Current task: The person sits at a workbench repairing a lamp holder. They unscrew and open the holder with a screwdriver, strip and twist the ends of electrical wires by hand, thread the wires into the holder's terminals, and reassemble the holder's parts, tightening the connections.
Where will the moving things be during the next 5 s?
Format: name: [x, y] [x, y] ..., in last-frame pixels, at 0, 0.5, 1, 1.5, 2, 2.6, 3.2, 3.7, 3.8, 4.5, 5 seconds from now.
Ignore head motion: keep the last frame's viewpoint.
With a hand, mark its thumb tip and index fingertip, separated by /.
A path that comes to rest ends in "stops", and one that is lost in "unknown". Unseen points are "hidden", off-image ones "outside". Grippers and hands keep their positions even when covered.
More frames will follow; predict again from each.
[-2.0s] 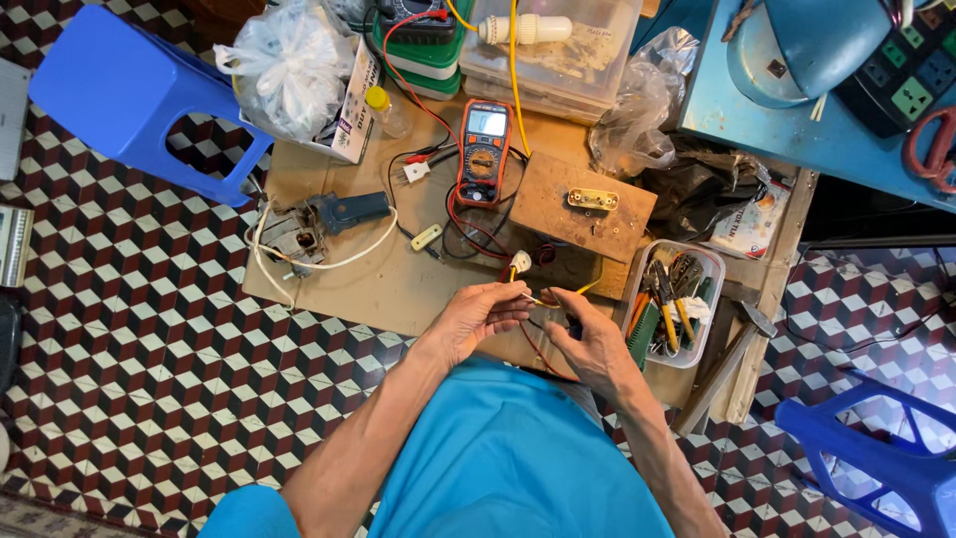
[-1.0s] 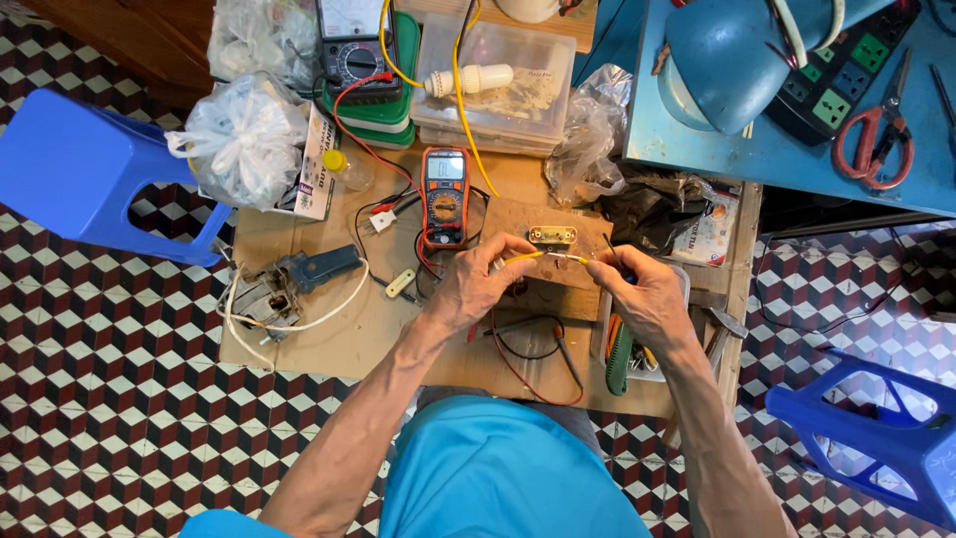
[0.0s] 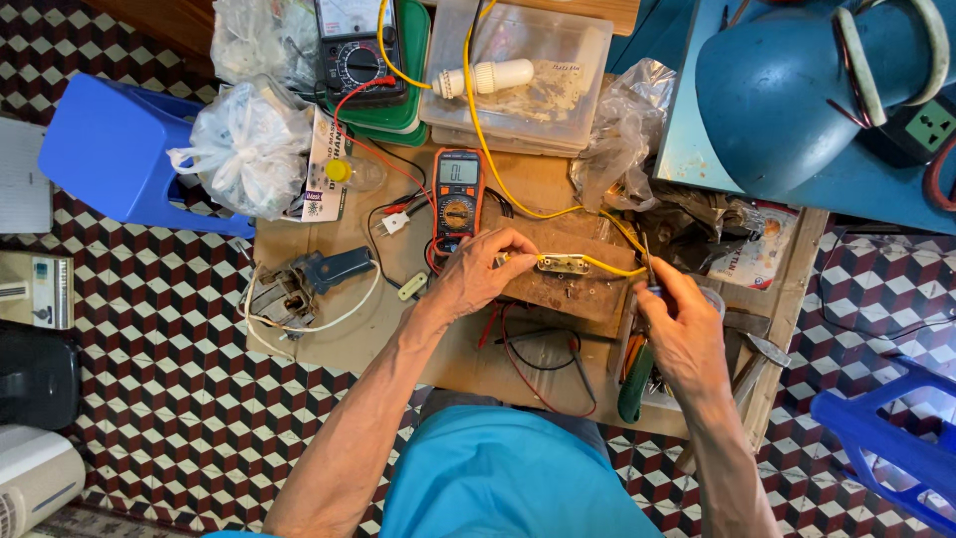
yellow electrical cable: [562, 256] [557, 266] [550, 264] [554, 250] [554, 248] [560, 249] [550, 245] [538, 217] [545, 248] stops
blue-handled screwdriver: [653, 278] [603, 333] [590, 333] [590, 313] [582, 293] [573, 294] [540, 281] [526, 267] [536, 268] [545, 277] [670, 333]
left hand: [532, 262]/[529, 255] [527, 272]/[526, 265] [524, 273]/[520, 268] [528, 243]/[531, 232] [523, 264]/[531, 244] stops
right hand: [639, 292]/[647, 262] [609, 353]/[608, 328] [585, 343]/[594, 314] [574, 314]/[588, 300] [562, 284]/[582, 281] [553, 286]/[573, 282] [525, 287]/[543, 268] [529, 274]/[529, 251] [534, 275]/[545, 260] [553, 290]/[550, 258] [682, 337]/[665, 306]

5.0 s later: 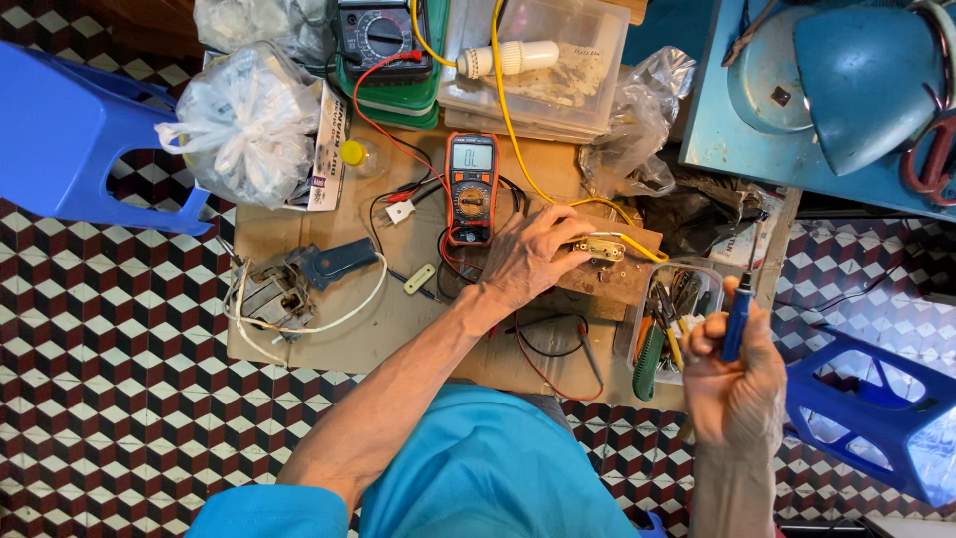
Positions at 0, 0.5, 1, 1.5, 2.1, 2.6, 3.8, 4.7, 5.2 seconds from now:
blue-handled screwdriver: [739, 306] [659, 275] [633, 279] [620, 274] [606, 278] [609, 280] [607, 282] [645, 274] [640, 275]
cream holder body with brass terminals: [600, 248] [604, 256] [595, 254] [586, 254] [581, 254] [582, 258] [596, 255] stops
left hand: [584, 258]/[585, 231] [577, 258]/[574, 250] [576, 257]/[570, 247] [576, 249]/[570, 241] [570, 253]/[566, 244] [564, 257]/[568, 247] [578, 264]/[583, 245] stops
right hand: [757, 308]/[730, 282] [633, 270]/[628, 268] [609, 266]/[609, 257] [598, 262]/[599, 264] [592, 268]/[596, 261] [589, 269]/[593, 266] [591, 272]/[594, 265] [624, 265]/[633, 251] [619, 265]/[627, 262]

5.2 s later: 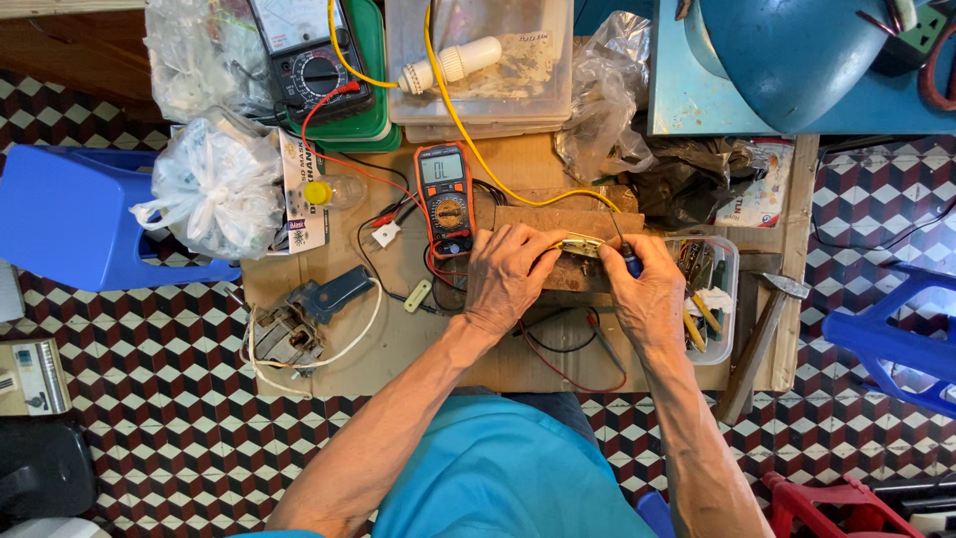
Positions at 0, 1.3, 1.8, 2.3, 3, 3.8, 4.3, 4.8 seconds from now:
yellow electrical cable: [584, 236] [579, 242] [570, 241] [567, 242] [575, 249] [616, 286] [625, 307] [628, 301]
blue-handled screwdriver: [629, 257] [596, 285] [593, 274] [594, 272] [594, 286] [668, 364] [666, 374] [663, 380]
left hand: [558, 255]/[562, 233] [546, 258]/[555, 241] [544, 254]/[543, 244] [542, 254]/[542, 243] [549, 261]/[545, 250] [591, 302]/[590, 291] [601, 321]/[604, 312] [602, 322]/[606, 312]
right hand: [604, 250]/[614, 245] [577, 271]/[587, 253] [575, 259]/[589, 245] [574, 261]/[582, 255] [573, 272]/[581, 268] [635, 323]/[638, 311] [623, 331]/[629, 311] [619, 334]/[628, 313]

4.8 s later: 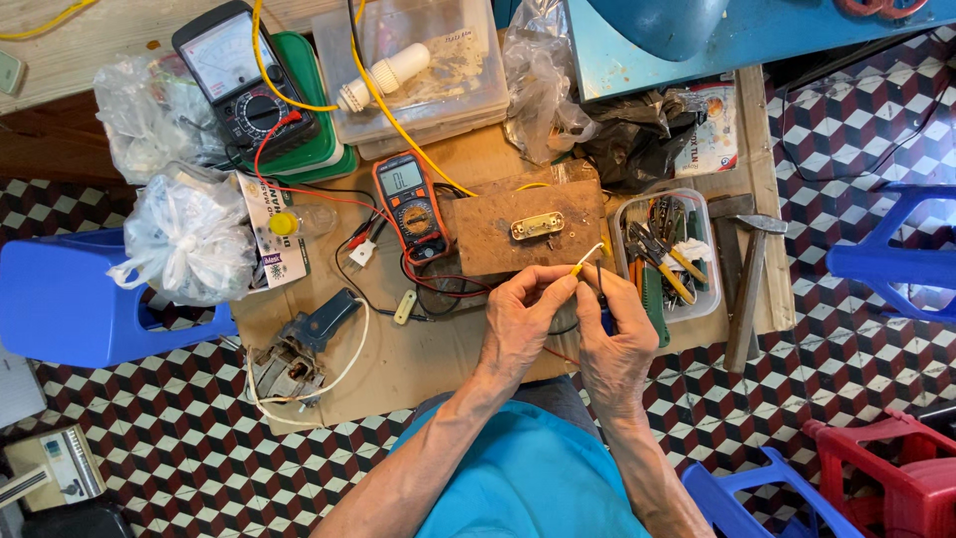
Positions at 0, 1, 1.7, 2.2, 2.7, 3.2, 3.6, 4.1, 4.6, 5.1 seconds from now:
yellow electrical cable: [589, 256] [586, 271] [579, 255] [583, 244] [599, 246] [599, 245] [609, 243] [615, 242] [603, 254] [605, 264]
blue-handled screwdriver: [603, 306] [605, 304] [565, 320] stops
green utility knife: [653, 302] [653, 302] [653, 302] [658, 294] [620, 300] [601, 312] [604, 303] [612, 288] [629, 340] [608, 304]
left hand: [569, 282]/[574, 272] [568, 292]/[572, 284] [559, 280]/[562, 275] [563, 270]/[568, 265] [569, 266]/[580, 265] [578, 267]/[584, 260] [582, 264]/[594, 258] [585, 267]/[597, 259] [588, 275]/[587, 255] [583, 262]/[596, 253]
right hand: [584, 288]/[589, 266] [581, 296]/[579, 277] [636, 304]/[649, 292] [651, 305]/[679, 271] [611, 320]/[622, 265] [596, 313]/[601, 261] [598, 308]/[608, 258] [601, 296]/[615, 253] [620, 293]/[613, 258] [603, 307]/[610, 253]

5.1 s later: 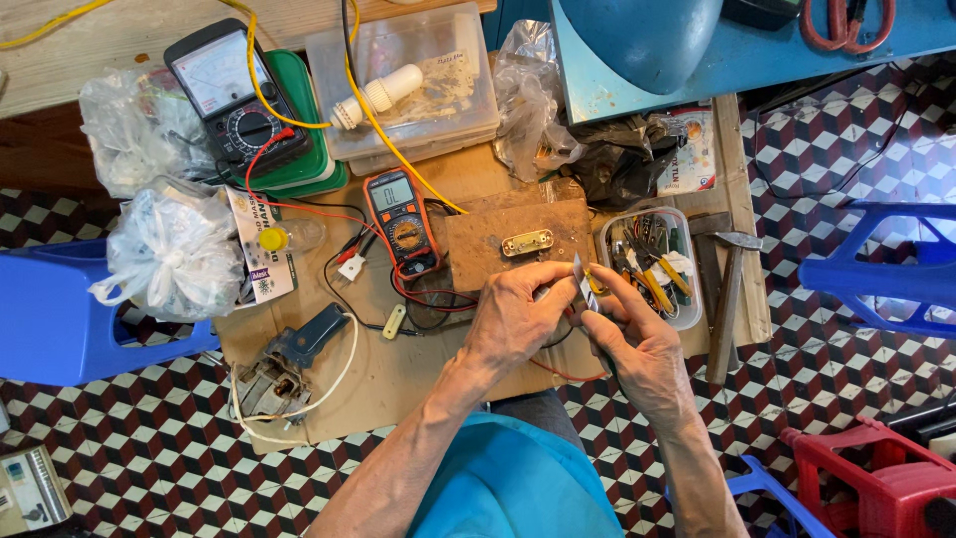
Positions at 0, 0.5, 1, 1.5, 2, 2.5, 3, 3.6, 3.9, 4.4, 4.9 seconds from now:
yellow electrical cable: [593, 282] [589, 281] [596, 293] [573, 297] [583, 285] [583, 287] [600, 280] [607, 302] [572, 277] [551, 285] [527, 280]
green utility knife: [596, 320] [600, 342] [596, 305] [718, 267] [588, 335] [603, 359] [602, 319] [767, 269] [688, 311] [648, 286] [651, 276]
left hand: [573, 281]/[585, 272] [569, 284]/[573, 271] [578, 287]/[575, 277] [579, 304]/[581, 293] [566, 291]/[575, 298] [568, 293]/[579, 298] [581, 290]/[589, 293] [582, 310]/[592, 304] [542, 289]/[567, 292] [521, 299]/[551, 306] [500, 291]/[500, 282]
right hand: [591, 323]/[598, 271] [590, 319]/[596, 267] [587, 312]/[597, 268] [711, 267]/[723, 232] [592, 332]/[592, 287] [601, 333]/[595, 286] [601, 326]/[604, 286] [748, 271]/[764, 236] [694, 272]/[687, 251] [653, 266]/[659, 259] [554, 279]/[540, 268]

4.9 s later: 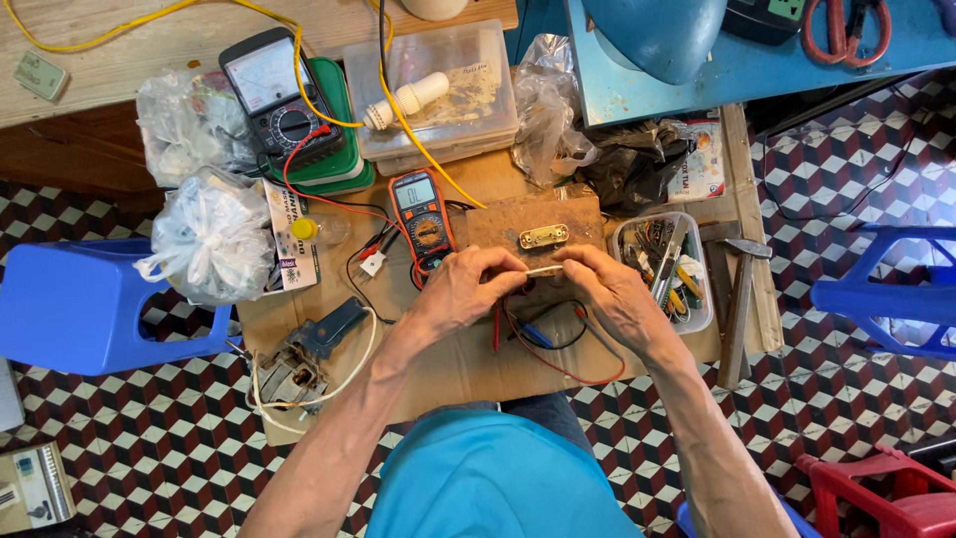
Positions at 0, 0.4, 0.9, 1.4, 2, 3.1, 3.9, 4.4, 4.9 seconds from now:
yellow electrical cable: [544, 271] [541, 234] [539, 238] [548, 263] [525, 288] [584, 241] stops
cream holder body with brass terminals: [542, 236] [542, 236] [542, 236] [542, 236] [542, 236] [559, 215] [614, 157] [590, 174] [587, 191]
left hand: [519, 277]/[518, 270] [520, 241]/[516, 234] [520, 241]/[516, 234] [524, 270]/[519, 262] [515, 286]/[513, 275] [550, 237]/[541, 194] [616, 171]/[612, 134] [594, 196]/[589, 154] [593, 204]/[588, 167]
right hand: [570, 267]/[557, 259] [564, 231]/[568, 229] [571, 235]/[578, 226] [559, 285]/[566, 259] [539, 298]/[527, 307] [573, 231]/[571, 210] [624, 182]/[626, 150] [620, 186]/[612, 167] [610, 197]/[598, 200]

